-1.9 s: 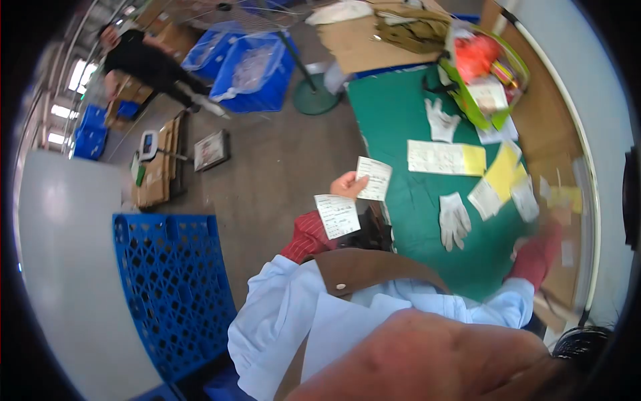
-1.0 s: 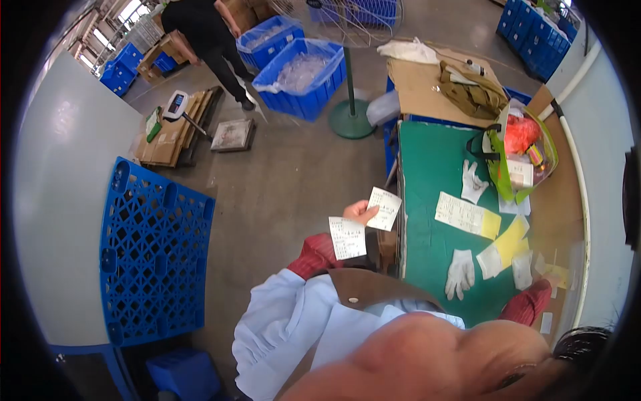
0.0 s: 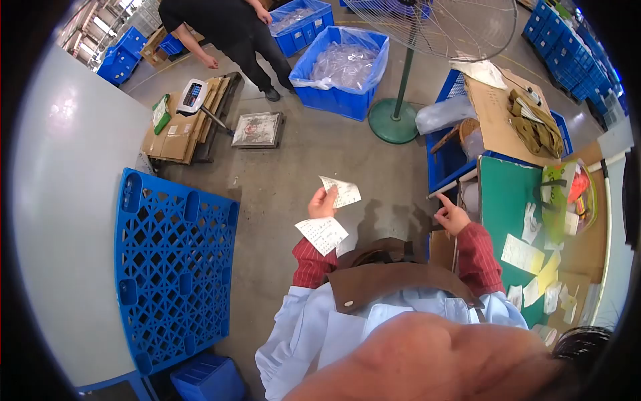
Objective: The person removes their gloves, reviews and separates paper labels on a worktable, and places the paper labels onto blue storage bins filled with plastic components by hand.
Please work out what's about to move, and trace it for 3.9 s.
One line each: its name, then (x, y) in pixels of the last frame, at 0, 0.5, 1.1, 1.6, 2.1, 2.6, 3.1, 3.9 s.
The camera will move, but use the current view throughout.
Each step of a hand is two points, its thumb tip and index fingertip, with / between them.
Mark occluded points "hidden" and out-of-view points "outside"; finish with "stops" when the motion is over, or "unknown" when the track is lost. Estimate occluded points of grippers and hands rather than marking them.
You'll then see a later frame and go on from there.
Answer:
white handwritten paper label: (342, 191) (305, 137) (256, 100) (227, 83) (246, 54) (243, 46) (247, 37) (245, 41)
white handwritten paper label: (322, 235) (292, 169) (244, 125) (215, 103) (230, 70) (222, 62) (224, 51) (224, 59)
left hand: (333, 189)/(335, 186) (298, 135)/(300, 135) (249, 100)/(252, 100) (223, 83)/(225, 83) (241, 54)/(244, 54) (238, 47)/(242, 48) (240, 38)/(244, 39) (239, 45)/(241, 46)
right hand: (440, 217)/(441, 196) (426, 146)/(426, 129) (326, 91)/(327, 78) (359, 68)/(366, 69) (258, 53)/(262, 48) (250, 40)/(250, 42) (255, 32)/(255, 34) (251, 35)/(251, 36)

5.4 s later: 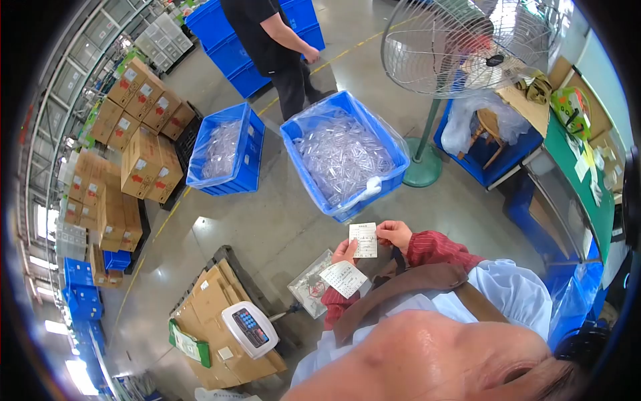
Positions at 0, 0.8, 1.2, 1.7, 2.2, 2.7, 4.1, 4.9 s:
white handwritten paper label: (363, 241) (467, 240) (506, 243) (480, 262) (497, 308) (511, 317) (463, 277) (542, 259)
white handwritten paper label: (344, 279) (433, 273) (479, 255) (449, 263) (471, 315) (486, 330) (438, 311) (520, 264)
left hand: (353, 241)/(354, 238) (456, 237)/(454, 237) (508, 236)/(504, 236) (484, 254)/(480, 256) (501, 301)/(496, 302) (514, 313)/(509, 312) (458, 277)/(455, 275) (540, 252)/(537, 254)
right hand: (377, 231)/(377, 233) (486, 236)/(482, 236) (550, 270)/(549, 265) (613, 287)/(614, 266) unknown

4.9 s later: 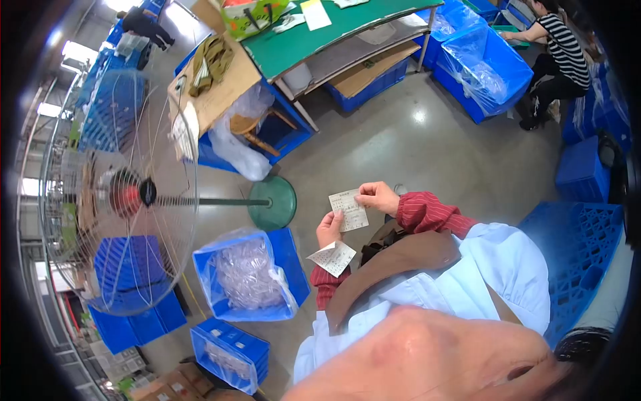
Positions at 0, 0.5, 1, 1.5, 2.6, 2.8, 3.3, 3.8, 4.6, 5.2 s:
white handwritten paper label: (349, 210) (388, 82) (347, 14) (314, 17) (332, 11) (334, 10) (333, 9) (327, 6) stops
white handwritten paper label: (333, 258) (364, 112) (329, 31) (322, 25) (349, 11) (351, 12) stops
left hand: (338, 212)/(342, 210) (379, 82)/(380, 85) (340, 13)/(342, 15) (310, 17)/(309, 20) (329, 11)/(329, 13) (331, 11)/(331, 12) (331, 9)/(330, 12) stops
right hand: (357, 199)/(359, 201) (398, 72)/(398, 77) (371, 0)/(370, 1) outside outside stops

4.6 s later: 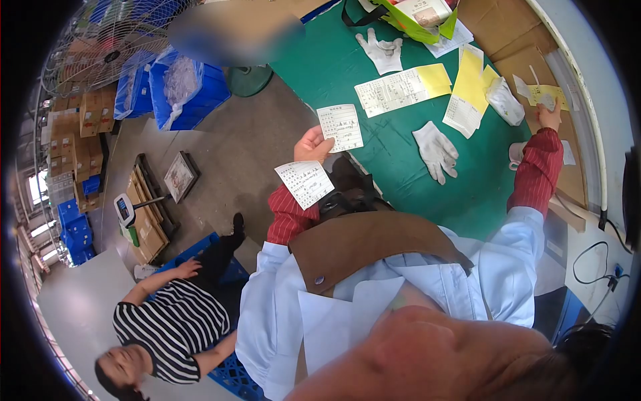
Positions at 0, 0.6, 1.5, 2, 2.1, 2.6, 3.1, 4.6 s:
white handwritten paper label: (340, 127) (340, 127) (341, 129) (345, 130) (345, 131) (335, 129) (280, 139) (161, 203)
white handwritten paper label: (304, 182) (305, 182) (305, 182) (305, 181) (305, 180) (294, 179) (248, 186) (167, 230)
left hand: (331, 139)/(330, 126) (333, 138)/(330, 126) (333, 139)/(331, 128) (338, 140)/(336, 129) (337, 140)/(336, 129) (326, 139)/(325, 127) (272, 148)/(272, 138) (158, 207)/(158, 203)
right hand: (540, 104)/(555, 99) (540, 103)/(555, 98) (541, 102)/(554, 99) (546, 113)/(557, 102) (547, 113)/(557, 102) (546, 113)/(557, 105) (532, 119)/(549, 112) (186, 185)/(187, 182)

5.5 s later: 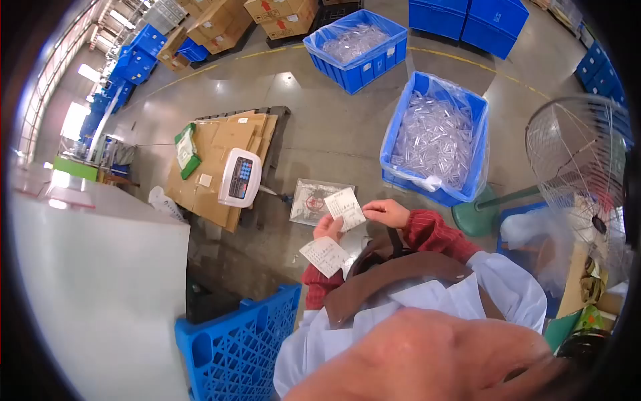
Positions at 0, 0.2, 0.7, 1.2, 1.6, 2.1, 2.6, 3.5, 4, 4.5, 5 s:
white handwritten paper label: (345, 209) (335, 167) (332, 80) (361, 33) (360, 16) (371, 17) (381, 19) (335, 41) (341, 35) (338, 38) (340, 33)
white handwritten paper label: (324, 256) (310, 212) (307, 102) (330, 41) (331, 18) (343, 14) (354, 14) (318, 36) (323, 29) stops
left hand: (340, 219)/(338, 211) (331, 177)/(331, 171) (326, 86)/(327, 86) (354, 34)/(356, 37) (354, 16)/(357, 19) (366, 16)/(368, 19) (376, 17)/(376, 19) (331, 40)/(331, 41) (337, 34)/(338, 35) (335, 37)/(335, 38) (336, 31)/(337, 33)
right hand: (368, 215)/(364, 211) (349, 176)/(344, 174) (339, 79)/(337, 82) (368, 32)/(368, 33) (365, 16)/(366, 17) (376, 17)/(377, 19) (394, 21)/(392, 23) (369, 45)/(373, 47) (365, 41)/(364, 42) (367, 46)/(372, 47) (366, 40)/(366, 40)

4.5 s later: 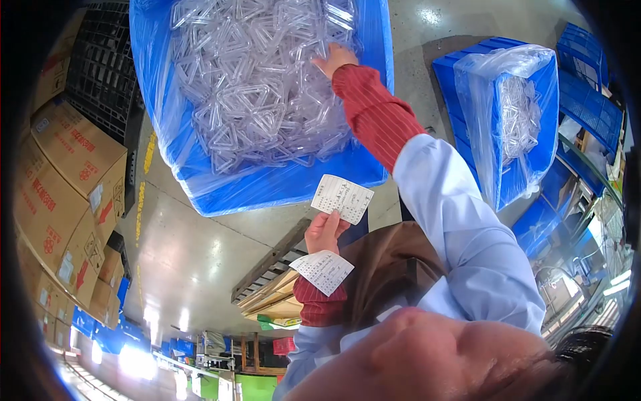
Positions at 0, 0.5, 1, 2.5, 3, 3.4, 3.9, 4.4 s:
white handwritten paper label: (342, 198) (346, 202) (400, 201) (516, 395) outside (544, 382) (545, 378) (548, 377)
white handwritten paper label: (322, 271) (321, 281) (364, 287) outside outside (563, 380) (562, 373) (562, 372)
clear plastic triangular part: (322, 60) (346, 83) (347, 111) hidden hidden hidden hidden hidden
left hand: (333, 212)/(338, 212) (336, 218)/(341, 215) (391, 217)/(389, 213) (538, 382)/(537, 380) (535, 397)/(534, 395) (555, 379)/(554, 377) (554, 376)/(553, 374) (555, 375)/(554, 372)
right hand: (320, 57)/(331, 45) (357, 81)/(350, 76) (361, 119)/(362, 100) (516, 396)/(518, 393) outside (540, 386)/(541, 384) (541, 382)/(542, 380) (545, 380)/(546, 378)

